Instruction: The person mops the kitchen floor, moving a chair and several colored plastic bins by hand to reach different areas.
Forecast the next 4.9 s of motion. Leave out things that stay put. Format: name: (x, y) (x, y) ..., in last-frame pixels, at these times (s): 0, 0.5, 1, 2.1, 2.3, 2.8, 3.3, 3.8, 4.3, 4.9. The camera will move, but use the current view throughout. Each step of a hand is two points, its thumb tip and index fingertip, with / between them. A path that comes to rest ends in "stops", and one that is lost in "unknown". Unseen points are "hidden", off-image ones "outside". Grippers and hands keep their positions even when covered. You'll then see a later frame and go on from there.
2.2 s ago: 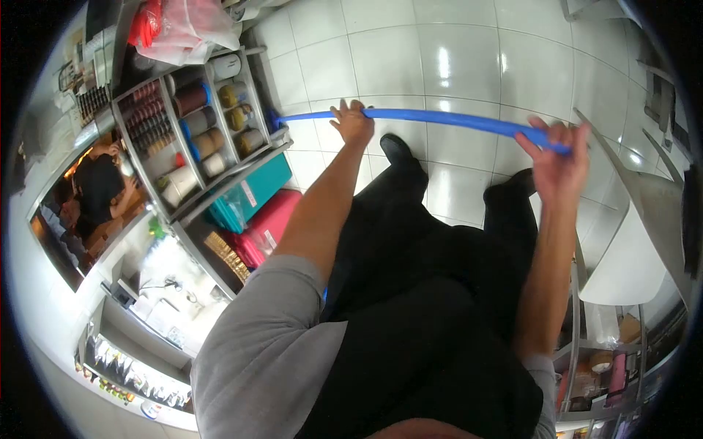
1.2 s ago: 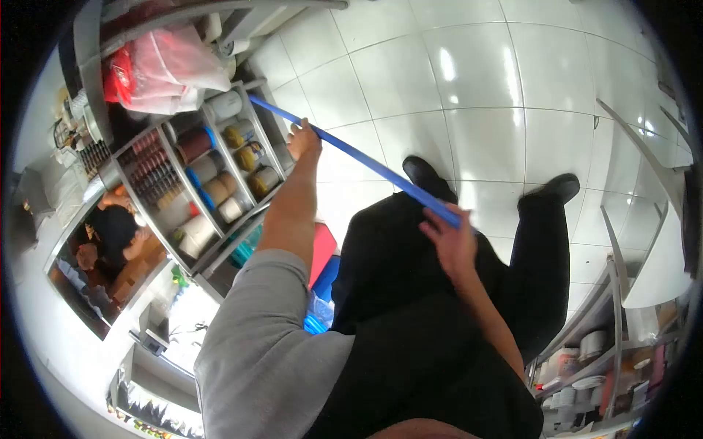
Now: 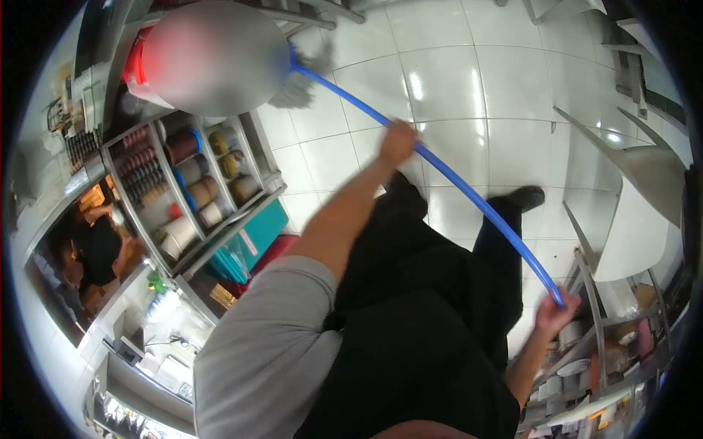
blue-handled string mop: (384, 121) (360, 108) (419, 193) (512, 357) (554, 325) (348, 336) (397, 353) outside outside (325, 397)
left hand: (416, 145)/(413, 139) (357, 129)/(343, 99) (456, 246)/(456, 242) (550, 335)/(540, 335) (566, 346)/(566, 340) (384, 274)/(379, 269) (377, 270)/(368, 257) (549, 416)/(546, 407) (523, 424)/(527, 414) (335, 320)/(327, 318)
right hand: (574, 301)/(565, 298) (475, 152)/(453, 149) (551, 386)/(540, 385) unknown

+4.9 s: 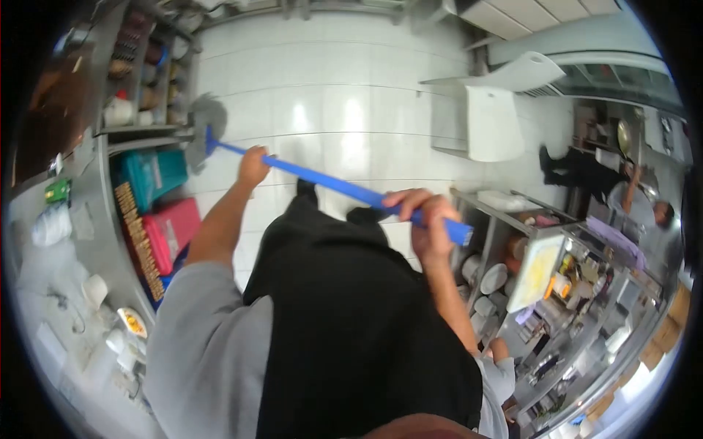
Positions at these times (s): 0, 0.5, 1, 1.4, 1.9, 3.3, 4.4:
blue-handled string mop: (291, 169) (471, 229) (526, 262) (458, 261) (344, 264) (426, 230) (288, 270)
left hand: (275, 158)/(266, 160) (431, 211)/(423, 211) (508, 260)/(505, 256) (449, 258)/(446, 253) (310, 238)/(300, 237) (417, 225)/(414, 222) (273, 266)/(269, 266)
right hand: (443, 207)/(425, 219) (586, 310)/(569, 307) (592, 383)/(586, 372) (586, 353)/(574, 347) (512, 307)/(495, 297) (581, 306)/(567, 301) (335, 251)/(338, 267)

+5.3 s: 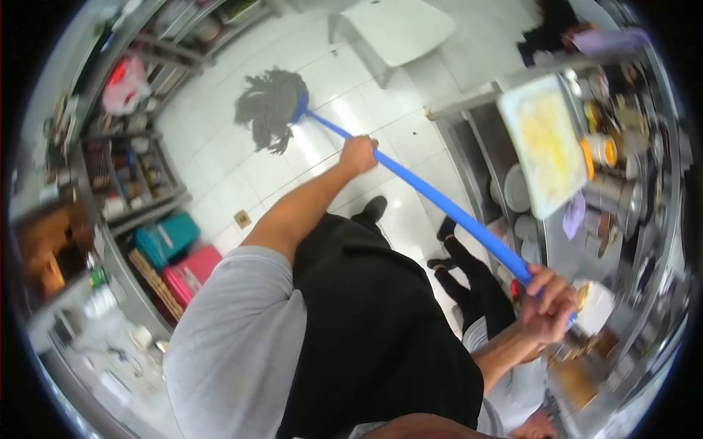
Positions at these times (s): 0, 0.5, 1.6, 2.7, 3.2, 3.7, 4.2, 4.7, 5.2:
blue-handled string mop: (382, 159) (426, 300) (292, 118) (402, 381) (306, 339) (268, 317) (393, 337) (457, 303) (302, 312)
left hand: (371, 156)/(371, 152) (412, 289)/(410, 285) (302, 116)/(303, 107) (401, 372)/(402, 363) (329, 312)/(324, 305) (265, 293)/(259, 289) (401, 287)/(389, 288) (478, 275)/(474, 261) (327, 279)/(320, 278)
right hand: (573, 309)/(548, 314) outside (368, 238)/(360, 238) outside outside (311, 362)/(313, 364) outside outside outside/(426, 431)

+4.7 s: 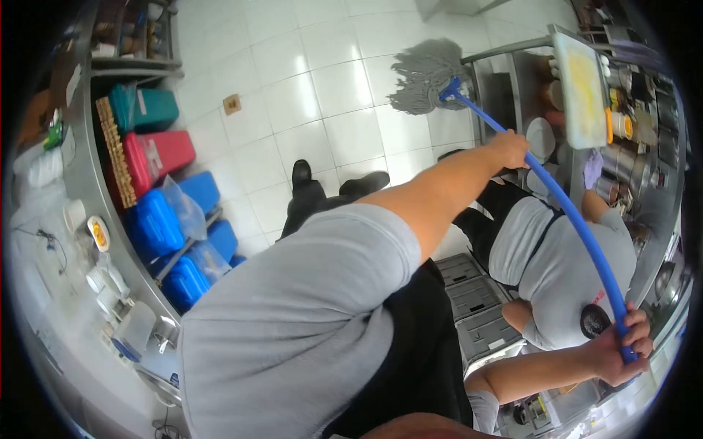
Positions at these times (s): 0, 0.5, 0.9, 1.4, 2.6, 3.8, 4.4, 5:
blue-handled string mop: (533, 162) (330, 126) (232, 172) (463, 214) (246, 197) (358, 267) (70, 170) (148, 65)
left hand: (527, 168)/(522, 155) (355, 125)/(345, 123) (237, 158)/(231, 154) (433, 177)/(429, 172) (274, 181)/(271, 180) (381, 243)/(376, 237) (156, 128)/(146, 103) (222, 256)/(218, 255)
right hand: (644, 366)/(631, 351) (633, 275)/(598, 274) (326, 240)/(323, 250) (584, 391)/(568, 371) (451, 306)/(427, 307) outside (71, 209)/(88, 212) (220, 46)/(220, 68)

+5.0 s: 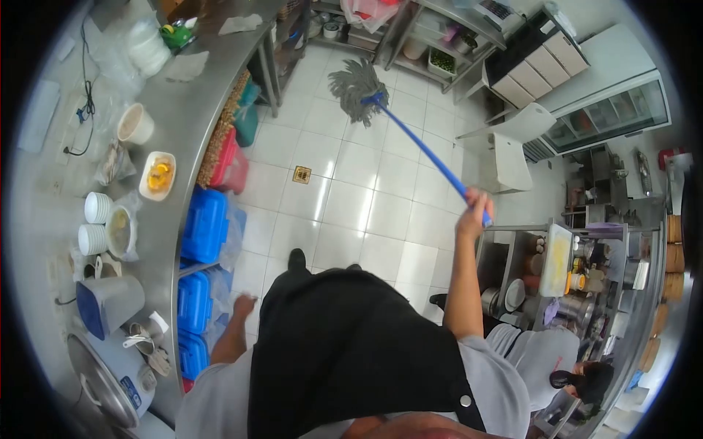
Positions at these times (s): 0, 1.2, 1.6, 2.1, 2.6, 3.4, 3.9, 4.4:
blue-handled string mop: (417, 140) (355, 71) (369, 62) (384, 76) (416, 110) (375, 129) (309, 166) (394, 142)
pink lidded plastic bin: (228, 165) (231, 167) (231, 160) (256, 163) (356, 196) (404, 209) stops
left hand: (257, 297)/(249, 294) (221, 181)/(222, 187) (211, 182)/(216, 176) (269, 194)/(273, 187) (404, 220)/(404, 226) (375, 140)/(373, 141) (283, 184)/(278, 178) (424, 159)/(420, 157)
right hand: (484, 193)/(475, 200) (434, 89)/(426, 99) (437, 76)/(426, 79) (438, 96)/(434, 100) (502, 165)/(497, 169) (510, 95)/(505, 107) (390, 151)/(388, 159) (572, 135)/(566, 145)

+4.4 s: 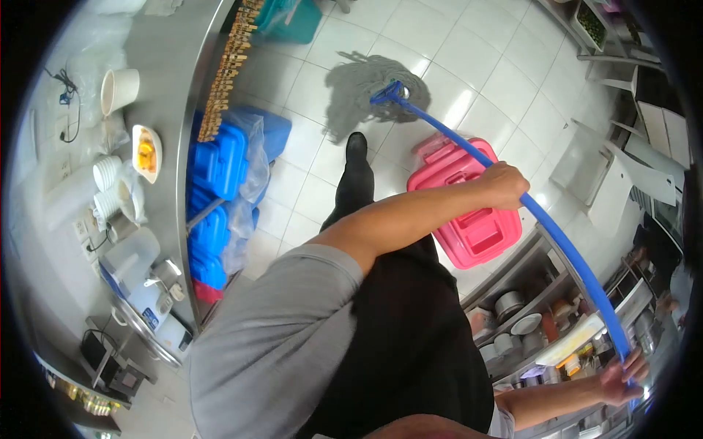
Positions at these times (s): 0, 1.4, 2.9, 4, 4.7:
blue-handled string mop: (481, 157) (549, 206) (542, 125) (475, 120) (399, 53)
teal lidded plastic bin: (288, 20) (288, 20) (281, 64) (299, 114) (299, 114)
left hand: (511, 200)/(509, 191) (540, 196)/(545, 178) (256, 107)/(267, 100) (507, 158)/(514, 153) (398, 57)/(383, 57)
right hand: (641, 384)/(633, 376) (609, 409)/(599, 399) unknown

